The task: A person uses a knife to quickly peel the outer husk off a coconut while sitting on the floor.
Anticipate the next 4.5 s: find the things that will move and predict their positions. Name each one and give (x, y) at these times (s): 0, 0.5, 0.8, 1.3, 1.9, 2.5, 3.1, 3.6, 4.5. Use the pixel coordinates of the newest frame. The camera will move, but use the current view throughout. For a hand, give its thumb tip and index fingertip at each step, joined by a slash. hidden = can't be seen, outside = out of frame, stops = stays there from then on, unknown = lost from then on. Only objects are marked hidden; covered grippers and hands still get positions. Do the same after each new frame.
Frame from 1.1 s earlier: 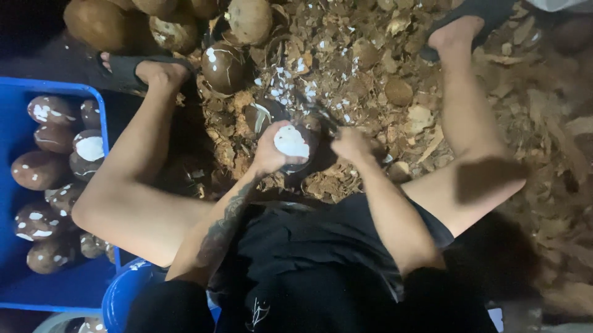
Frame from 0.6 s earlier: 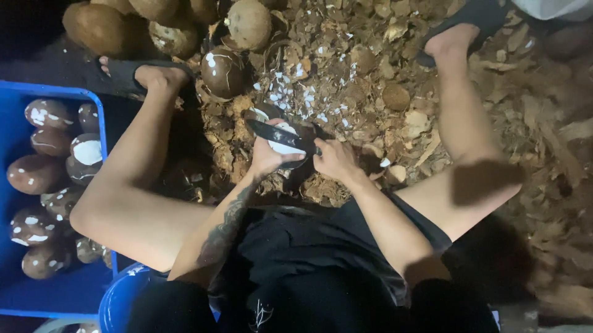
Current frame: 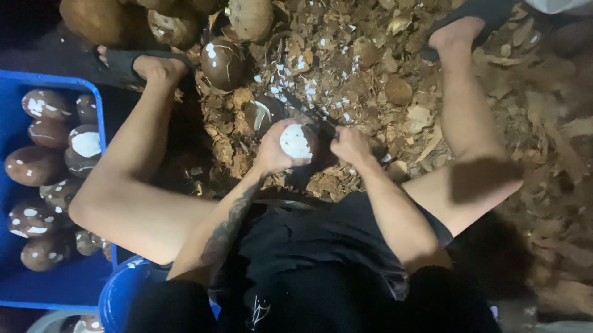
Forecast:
partly peeled coconut: (299, 142) (292, 134) (293, 137) stops
large black knife: (310, 113) (280, 141) (282, 146) (317, 113) (279, 143) (276, 142) (330, 128) (274, 143) (286, 136)
left hand: (313, 161)/(298, 121) (303, 152)/(283, 124) (293, 141)/(291, 126) (308, 155)/(283, 121) (302, 155)/(287, 119) (309, 139)/(289, 124) (303, 157)/(287, 123) (303, 148)/(285, 124) (299, 156)/(287, 128)
right hand: (331, 146)/(331, 139) (318, 154)/(315, 142) (318, 156)/(315, 144) (338, 147)/(336, 136) (317, 152)/(314, 142) (313, 155)/(312, 144) (342, 147)/(344, 147) (309, 158)/(312, 151) (320, 153)/(322, 149)

